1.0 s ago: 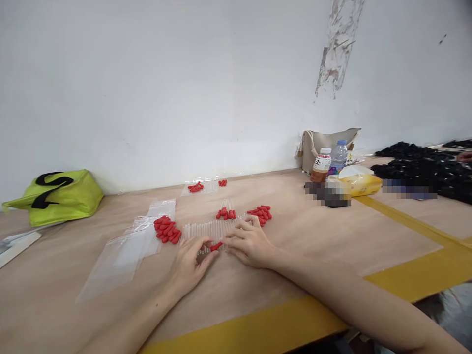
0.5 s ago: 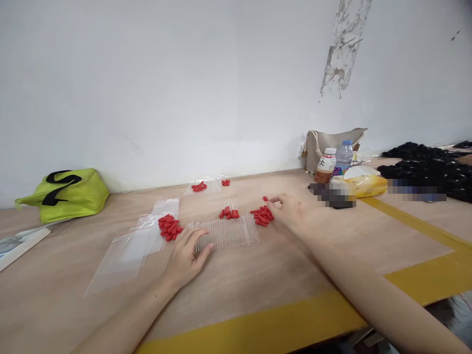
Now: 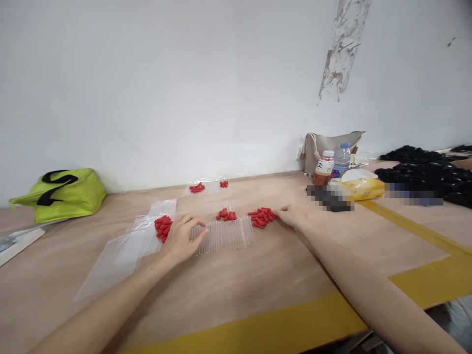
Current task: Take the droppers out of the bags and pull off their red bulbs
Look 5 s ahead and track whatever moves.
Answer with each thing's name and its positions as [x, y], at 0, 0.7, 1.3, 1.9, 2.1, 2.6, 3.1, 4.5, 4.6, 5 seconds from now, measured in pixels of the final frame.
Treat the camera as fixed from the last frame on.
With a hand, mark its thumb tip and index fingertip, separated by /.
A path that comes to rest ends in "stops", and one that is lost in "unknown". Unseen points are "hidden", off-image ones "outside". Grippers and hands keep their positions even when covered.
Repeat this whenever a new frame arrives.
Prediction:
red dropper bulb: [219, 216] [226, 213] [212, 246] [216, 258] [217, 261] [178, 230] [153, 227] hidden hidden hidden
clear dropper tube: hidden [228, 204] [226, 238] [227, 257] [227, 259] [259, 203] [253, 216] hidden hidden hidden
red dropper bulb: hidden hidden [220, 216] [220, 216] [220, 216] [220, 216] [220, 216] [220, 216] [220, 216] [232, 211]
left hand: [207, 229]/[206, 227] [226, 208]/[220, 214] [203, 251]/[205, 249] [215, 261]/[218, 258] [214, 262]/[216, 263] [176, 237]/[180, 232] [158, 228]/[153, 218] [206, 217]/[203, 220] [220, 215]/[215, 218] [239, 214]/[229, 220]
right hand: [274, 211]/[277, 216] [276, 206]/[278, 214] [237, 243]/[233, 228] [231, 256]/[231, 255] [233, 256]/[235, 256] [263, 209]/[262, 212] [257, 215]/[254, 216] [247, 259]/[241, 226] [246, 259]/[240, 226] [244, 247]/[242, 221]

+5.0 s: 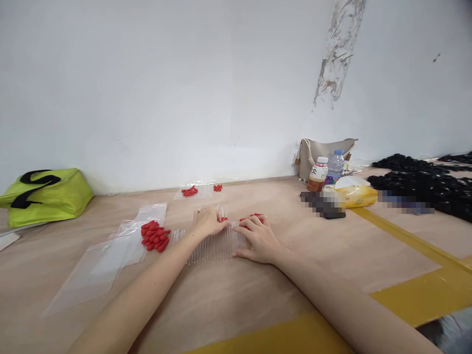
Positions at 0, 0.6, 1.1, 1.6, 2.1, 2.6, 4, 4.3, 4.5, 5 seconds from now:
red dropper bulb: [223, 218] [189, 238] [204, 254] [203, 263] [169, 244] [152, 213] hidden hidden hidden hidden
clear dropper tube: hidden [200, 224] [220, 250] [215, 260] [236, 234] [237, 218] hidden hidden hidden hidden
red dropper bulb: hidden hidden [207, 224] [207, 224] [207, 224] [207, 224] hidden hidden [196, 212] [194, 264]
clear dropper tube: hidden hidden hidden hidden hidden hidden hidden hidden [206, 204] [211, 261]
left hand: [230, 221]/[220, 226] [187, 243]/[185, 244] [201, 257]/[199, 254] [205, 262]/[207, 260] [171, 247]/[176, 243] [153, 216]/[150, 212] unknown
right hand: [234, 257]/[232, 229] [245, 260]/[237, 223] [225, 255]/[221, 244] [222, 259]/[221, 258] [244, 237]/[240, 236] [244, 221]/[240, 221] [227, 241]/[228, 232] [229, 234]/[232, 230] [247, 220]/[247, 212] [219, 261]/[213, 254]

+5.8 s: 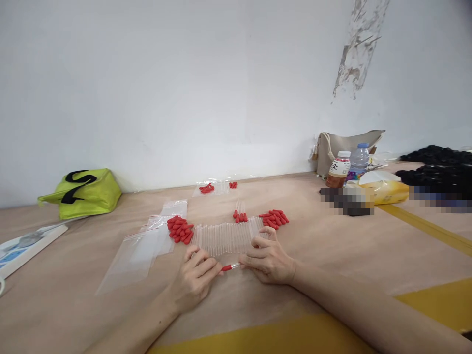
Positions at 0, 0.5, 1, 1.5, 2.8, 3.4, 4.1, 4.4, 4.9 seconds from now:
red dropper bulb: [226, 267] [187, 233] [168, 220] [181, 210] hidden hidden hidden hidden hidden
clear dropper tube: [237, 265] [257, 212] [259, 222] hidden hidden hidden hidden hidden hidden
red dropper bulb: [236, 215] [236, 215] [236, 215] [236, 215] [231, 208] [223, 253] [226, 267] [203, 242] [170, 226]
clear dropper tube: hidden hidden hidden hidden [233, 200] [236, 252] [237, 265] [250, 220] [249, 227]
left hand: [218, 268]/[222, 271] [180, 241]/[186, 234] [166, 222]/[162, 215] [183, 210]/[179, 210] [231, 201]/[228, 199] [216, 259]/[218, 259] [219, 267]/[222, 270] [199, 248]/[207, 240] [178, 231]/[174, 220]
right hand: [244, 262]/[241, 261] [266, 217]/[263, 220] [264, 223]/[261, 225] [258, 234]/[258, 230] [264, 221]/[262, 220] [242, 253]/[236, 244] [250, 260]/[246, 259] [258, 223]/[253, 223] [248, 230]/[248, 233]

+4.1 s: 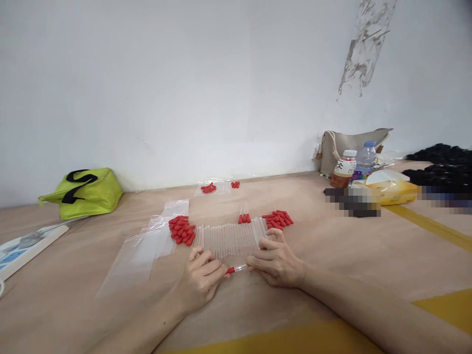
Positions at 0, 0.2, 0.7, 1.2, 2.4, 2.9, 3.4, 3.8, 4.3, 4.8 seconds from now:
red dropper bulb: [230, 270] [207, 244] [172, 227] [167, 226] hidden hidden hidden hidden hidden hidden
clear dropper tube: [241, 267] [255, 221] [253, 228] hidden hidden hidden hidden hidden hidden hidden
red dropper bulb: [240, 219] [240, 219] [240, 219] [240, 219] [240, 219] [235, 234] [229, 252] [231, 260] [215, 251] [182, 209]
clear dropper tube: hidden hidden hidden hidden hidden hidden [242, 249] [241, 259] [255, 227] [248, 229]
left hand: [223, 269]/[226, 273] [202, 250]/[211, 241] [181, 232]/[176, 220] [174, 229]/[168, 222] unknown
right hand: [255, 262]/[250, 262] [263, 224]/[258, 224] [252, 231]/[252, 234] [244, 252]/[249, 235] [268, 224]/[266, 226] [269, 222]/[266, 221] [249, 249]/[243, 240] [248, 256]/[249, 255] [261, 230]/[258, 231] [250, 230]/[250, 234]

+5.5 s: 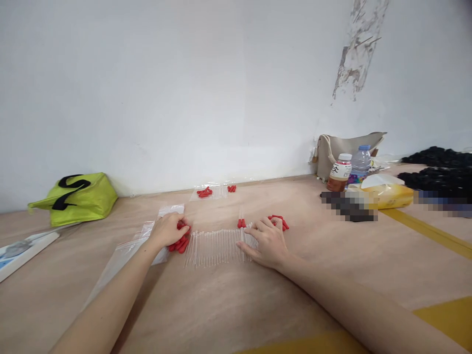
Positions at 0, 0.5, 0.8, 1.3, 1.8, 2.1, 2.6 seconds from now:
red dropper bulb: [240, 223] [240, 223] [239, 223] [215, 238] [220, 263] [223, 271] [186, 229]
clear dropper tube: hidden hidden [240, 213] [229, 233] [232, 261] [234, 270] [250, 223]
left hand: [188, 225]/[186, 227] [234, 215]/[231, 213] [246, 213]/[244, 208] [210, 241]/[210, 244] [221, 268]/[224, 256] [216, 271]/[217, 274] [182, 240]/[188, 227]
right hand: [239, 244]/[244, 234] [269, 221]/[267, 223] [271, 222]/[268, 223] [256, 239]/[256, 216] [240, 261]/[238, 259] [246, 265]/[245, 264] [257, 226]/[251, 226]

